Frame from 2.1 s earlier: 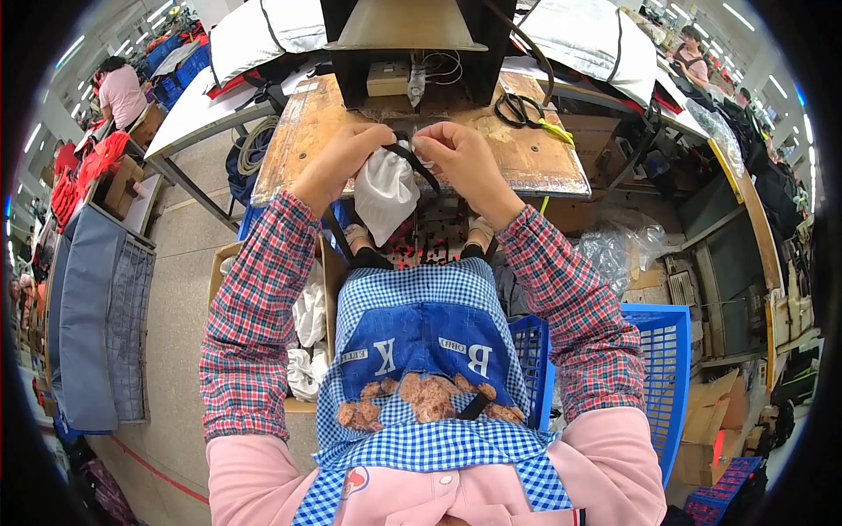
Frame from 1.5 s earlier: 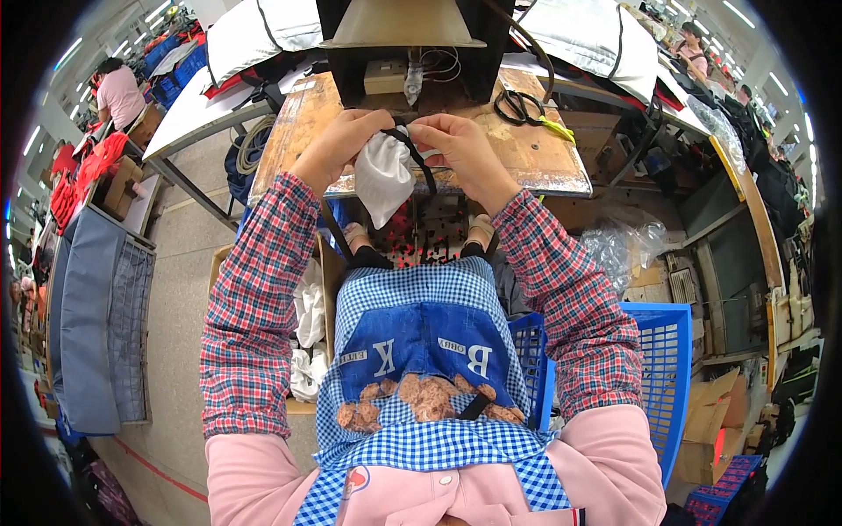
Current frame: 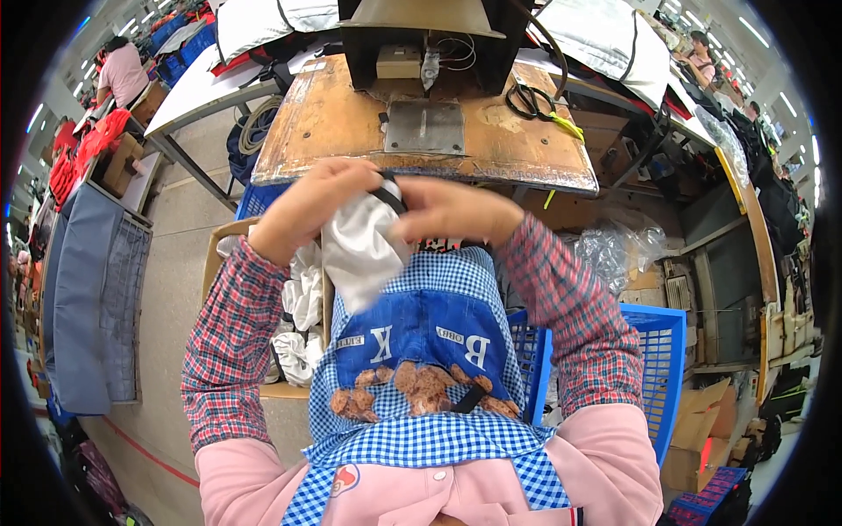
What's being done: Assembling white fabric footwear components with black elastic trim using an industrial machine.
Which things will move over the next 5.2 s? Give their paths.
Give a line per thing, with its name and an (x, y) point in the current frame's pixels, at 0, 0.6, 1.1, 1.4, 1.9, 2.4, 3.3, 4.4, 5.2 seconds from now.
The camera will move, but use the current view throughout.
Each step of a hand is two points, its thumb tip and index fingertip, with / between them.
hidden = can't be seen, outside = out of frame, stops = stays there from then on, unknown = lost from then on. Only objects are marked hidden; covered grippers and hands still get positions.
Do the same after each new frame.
white fabric shoe cover with black elastic: hidden (235, 310) (235, 310) (237, 311) (217, 265) (337, 270) (374, 345) (383, 298) (374, 147)
left hand: (377, 173)/(386, 183) (148, 465)/(164, 403) (64, 361)/(64, 318) (237, 319)/(228, 323) (218, 290)/(217, 283) (318, 288)/(291, 254) (394, 329)/(389, 309) (381, 277)/(395, 264) (388, 112)/(394, 103)
right hand: (401, 233)/(374, 215) (553, 265)/(550, 236) (319, 192)/(310, 185) (394, 242)/(388, 240) (402, 264)/(396, 261) (371, 273)/(380, 275) (412, 307)/(378, 294) (430, 265)/(419, 252) (440, 111)/(441, 110)

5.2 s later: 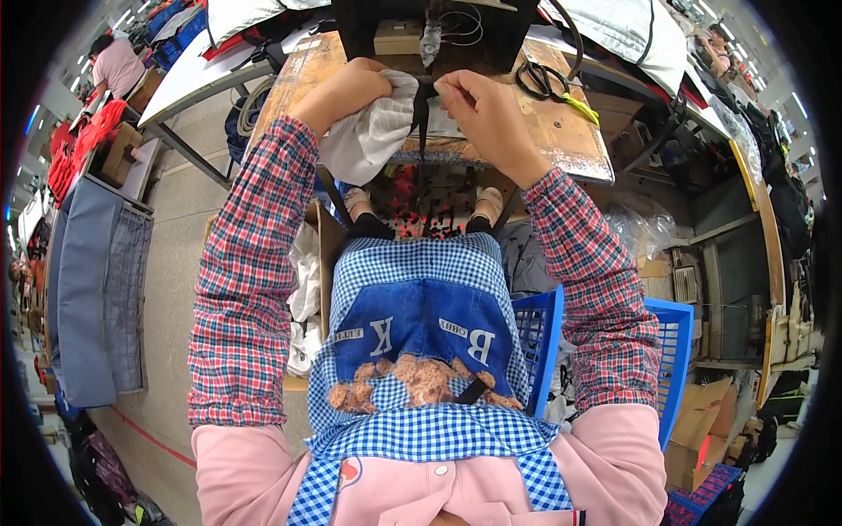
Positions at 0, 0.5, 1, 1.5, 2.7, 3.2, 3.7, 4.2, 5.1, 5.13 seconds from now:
white fabric shoe cover with black elastic: (371, 129) (374, 115) (372, 114) (369, 153) (372, 254) (374, 160) (390, 132) stops
left hand: (386, 91)/(393, 81) (387, 86)/(392, 72) (388, 78)/(393, 69) (391, 115)/(406, 112) (405, 198)/(403, 205) (396, 118)/(400, 117) (404, 79)/(409, 79) stops
right hand: (442, 90)/(444, 89) (441, 73)/(443, 71) (446, 72)/(447, 71) (434, 99)/(425, 105) (426, 173)/(430, 189) (432, 103)/(430, 118) (440, 67)/(433, 79) (441, 63)/(433, 74) stops

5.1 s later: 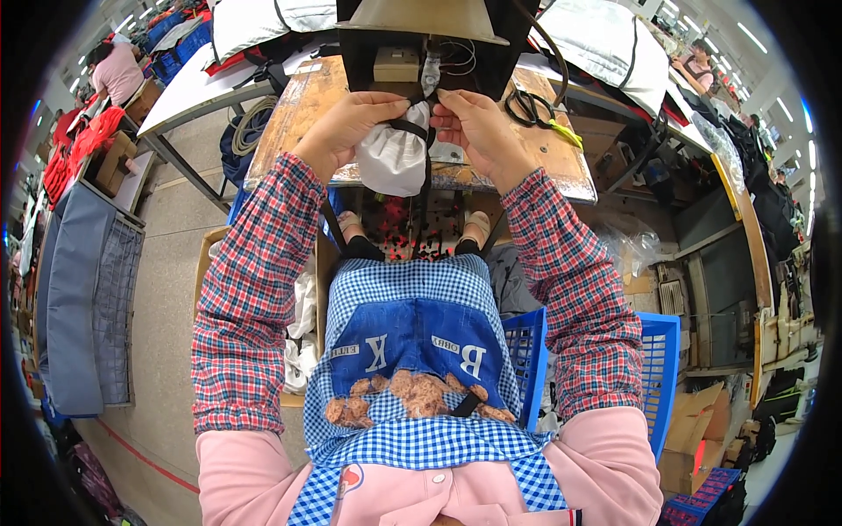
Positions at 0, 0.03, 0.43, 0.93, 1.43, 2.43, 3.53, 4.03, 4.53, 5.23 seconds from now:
white fabric shoe cover with black elastic: (395, 154) (394, 153) (388, 153) (383, 174) (385, 168) (388, 155) (605, 407) hidden hidden hidden
white fabric shoe cover with black elastic: hidden hidden hidden hidden hidden hidden (234, 320) (234, 320) (236, 320) (356, 308)
left hand: (405, 102)/(410, 103) (405, 102)/(410, 104) (395, 101)/(399, 101) (400, 125)/(409, 130) (404, 116)/(409, 121) (405, 102)/(410, 105) (566, 451)/(608, 401) (259, 338)/(258, 330) (239, 320)/(238, 316) (377, 337)/(381, 327)
right hand: (443, 92)/(435, 102) (443, 92)/(435, 101) (457, 86)/(449, 100) (435, 128)/(429, 133) (437, 114)/(431, 122) (439, 98)/(432, 104) (460, 283)/(449, 287) (410, 283)/(408, 279) (440, 247)/(438, 228) (384, 305)/(379, 281)

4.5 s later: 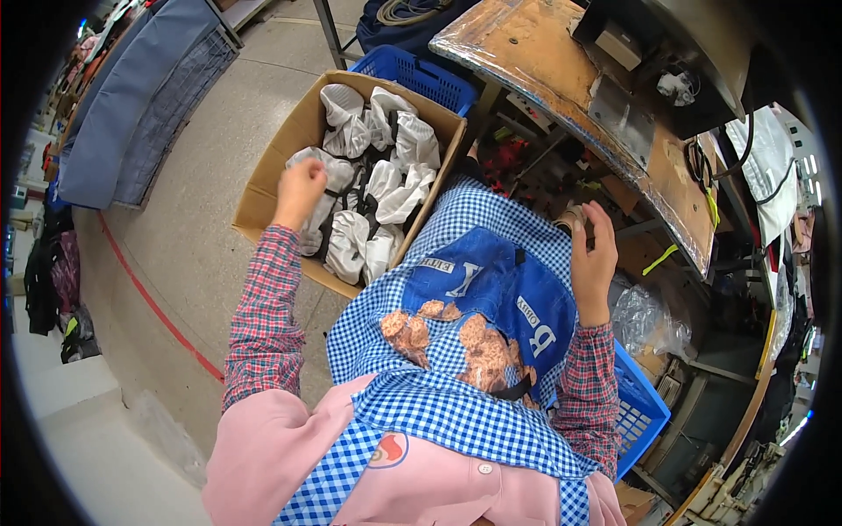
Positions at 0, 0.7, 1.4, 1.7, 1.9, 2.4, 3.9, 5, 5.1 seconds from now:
white fabric shoe cover with black elastic: (320, 171) (511, 238) (532, 266) (500, 264) (508, 288) (504, 293) (606, 92) stops
left hand: (320, 172)/(320, 168) (500, 277)/(515, 270) (504, 268)/(501, 246) (479, 244)/(477, 237) (485, 256)/(487, 250) (501, 269)/(515, 263) (620, 87)/(621, 89) (622, 85)/(630, 92) (624, 85)/(633, 92)
right hand: (583, 226)/(589, 208) (524, 249)/(528, 222) (553, 252)/(555, 224) (532, 261)/(530, 229) (543, 267)/(539, 230) (539, 282)/(532, 255) (666, 113)/(658, 115) stops

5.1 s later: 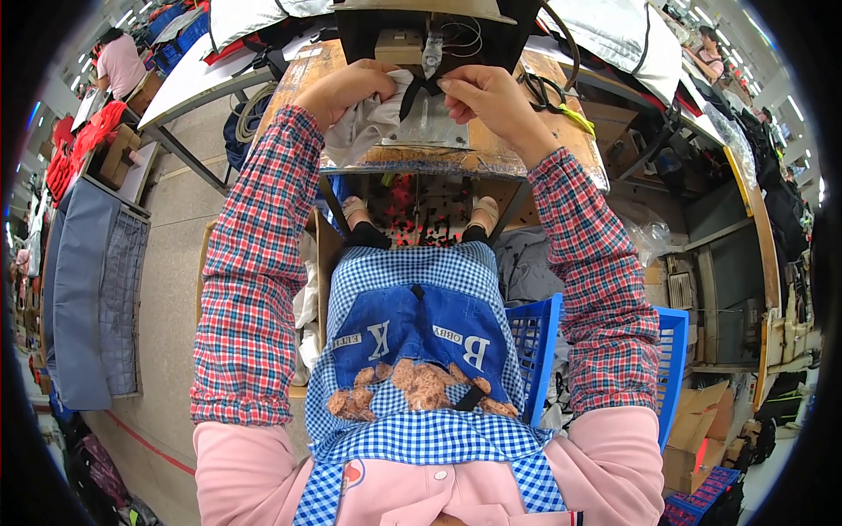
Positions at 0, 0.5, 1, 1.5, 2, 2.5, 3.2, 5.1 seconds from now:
white fabric shoe cover with black elastic: (368, 118) (368, 183) (361, 197) (371, 226) (378, 231) (376, 225) (368, 185) (390, 188)
left hand: (392, 96)/(409, 91) (396, 156)/(410, 153) (385, 166)/(393, 164) (398, 200)/(414, 196) (399, 202)/(417, 200) (395, 191)/(407, 191) (388, 153)/(401, 154) (385, 179)/(386, 137)
right hand: (444, 82)/(439, 88) (440, 146)/(441, 137) (492, 143)/(479, 150) (427, 184)/(416, 196) (432, 187)/(437, 184) (427, 191)/(437, 181) (429, 149)/(424, 150) (420, 176)/(412, 172)

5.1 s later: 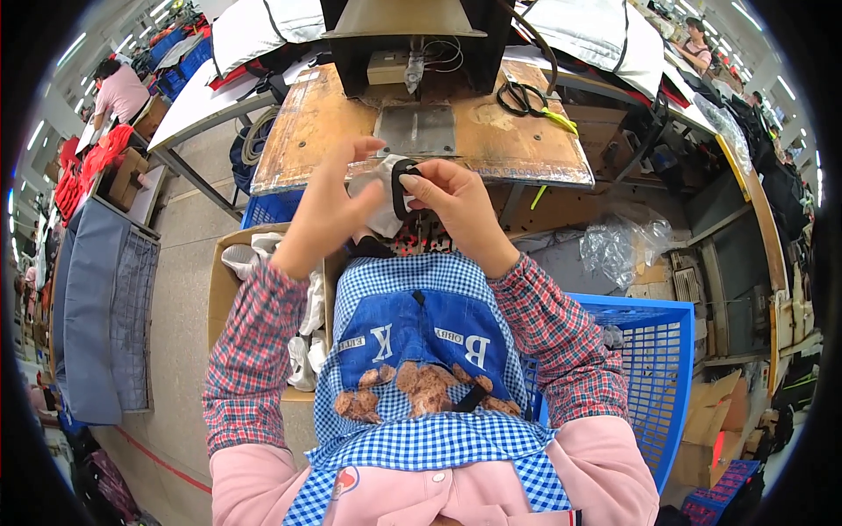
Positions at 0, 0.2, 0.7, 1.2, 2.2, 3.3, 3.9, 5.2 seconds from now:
white fabric shoe cover with black elastic: (383, 193) (391, 209) (384, 268) (380, 191) (398, 145) (389, 165) hidden hidden
left hand: (378, 186)/(376, 149) (391, 218)/(390, 176) (377, 237)/(386, 233) (380, 162)/(383, 162) (392, 101)/(395, 103) (381, 119)/(390, 125) (362, 308)/(354, 290) (372, 322)/(365, 296)
right hand: (408, 181)/(402, 179) (400, 198)/(398, 194) (408, 210)/(406, 218) (414, 146)/(411, 158) (425, 94)/(423, 100) (471, 125)/(467, 131) (472, 218)/(464, 216) (395, 257)/(380, 247)

